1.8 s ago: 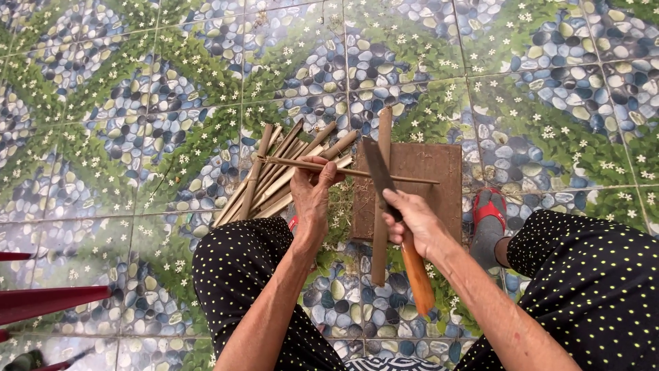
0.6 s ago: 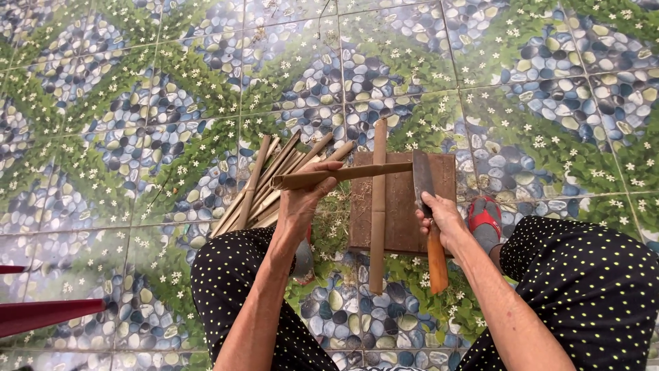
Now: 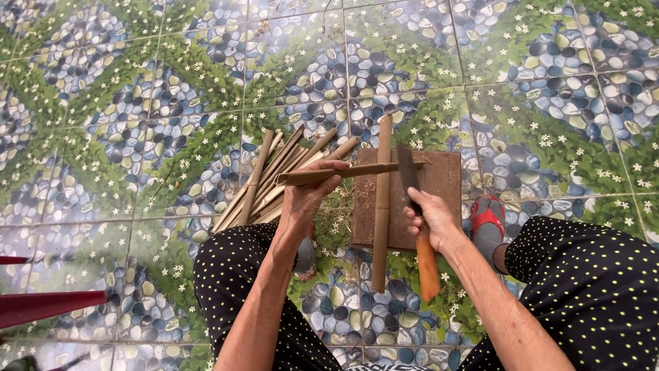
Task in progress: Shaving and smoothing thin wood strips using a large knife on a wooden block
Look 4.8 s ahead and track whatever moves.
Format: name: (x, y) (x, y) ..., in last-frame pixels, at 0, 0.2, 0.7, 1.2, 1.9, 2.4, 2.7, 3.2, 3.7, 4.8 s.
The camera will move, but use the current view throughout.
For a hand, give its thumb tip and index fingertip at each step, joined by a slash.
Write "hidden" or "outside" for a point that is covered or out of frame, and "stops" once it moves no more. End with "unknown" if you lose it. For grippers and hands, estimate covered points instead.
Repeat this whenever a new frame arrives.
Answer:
large knife with orange handle: (417, 218) (413, 210) (390, 213) (386, 218) (435, 178) (472, 156) (468, 166) (421, 208) (434, 214) hidden
thin bamboo strip with slanted tip: (352, 171) (348, 169) (355, 210) (363, 225) (409, 181) (431, 165) (416, 159) (349, 176) (355, 181) (356, 183)
left hand: (342, 178)/(344, 163) (340, 173)/(338, 161) (333, 155)/(334, 162) (303, 149)/(316, 137) (384, 192)/(396, 196) (385, 219)/(396, 193) (400, 209)/(397, 167) (352, 171)/(344, 164) (360, 187)/(357, 174) (364, 185)/(357, 179)
right hand: (409, 190)/(410, 196) (403, 184)/(407, 192) (368, 215)/(377, 216) (366, 225)/(371, 225) (412, 165)/(426, 171) (455, 134)/(466, 144) (465, 135)/(467, 146) (416, 181)/(415, 186) (430, 192)/(426, 197) (409, 197)/(404, 185)

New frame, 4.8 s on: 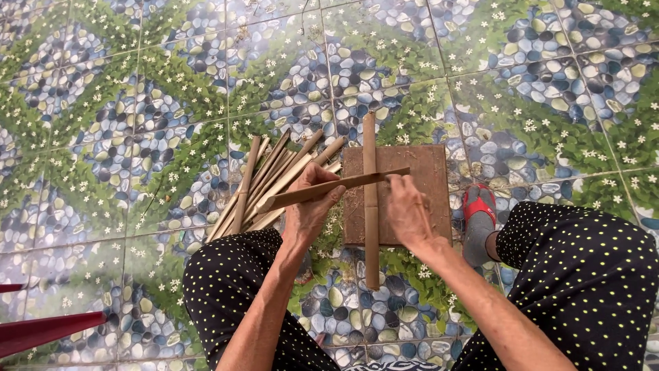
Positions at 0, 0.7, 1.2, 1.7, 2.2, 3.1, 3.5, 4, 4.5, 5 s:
large knife with orange handle: hidden hidden (425, 191) (422, 200) (399, 217) (400, 211) (387, 214) (393, 211) stops
left hand: (346, 187)/(338, 181) (350, 194)/(343, 186) (349, 195)/(344, 185) (348, 196)/(343, 186) (350, 196)/(344, 187) (344, 186)/(337, 181) (311, 184)/(305, 181) (315, 187)/(309, 184) (319, 190)/(313, 186) (320, 194)/(315, 190)
right hand: (394, 194)/(388, 183) (419, 208)/(417, 206) (421, 209)/(424, 195) (420, 183)/(418, 187) (385, 190)/(390, 200) (386, 181)/(390, 193) (368, 183)/(374, 195) (378, 182)/(382, 190) (377, 182)/(382, 194) (376, 186)/(379, 197)

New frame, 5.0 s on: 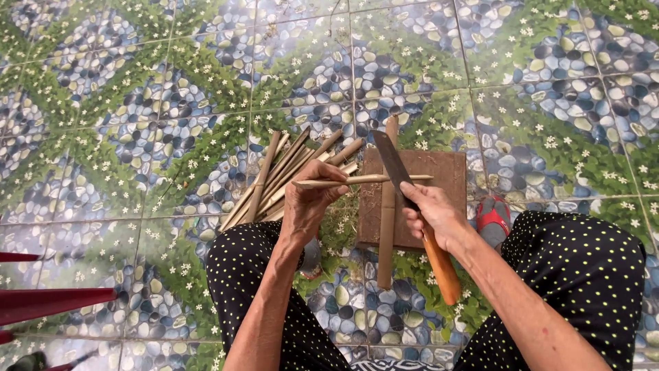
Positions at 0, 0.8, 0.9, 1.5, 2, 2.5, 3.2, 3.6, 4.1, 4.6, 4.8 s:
large knife with orange handle: (415, 214) (423, 208) (419, 210) (412, 212) (411, 209) (402, 217) (410, 207) (404, 211) (403, 212) (409, 209) (399, 212)
right hand: (401, 184)/(402, 195) (413, 181)/(416, 192) (409, 180)/(411, 193) (406, 184)/(407, 197) (403, 180)/(407, 193) (392, 187)/(396, 200) (404, 182)/(407, 196) (397, 184)/(399, 199) (397, 183)/(398, 198) (403, 181)/(403, 196) (391, 187)/(395, 201)

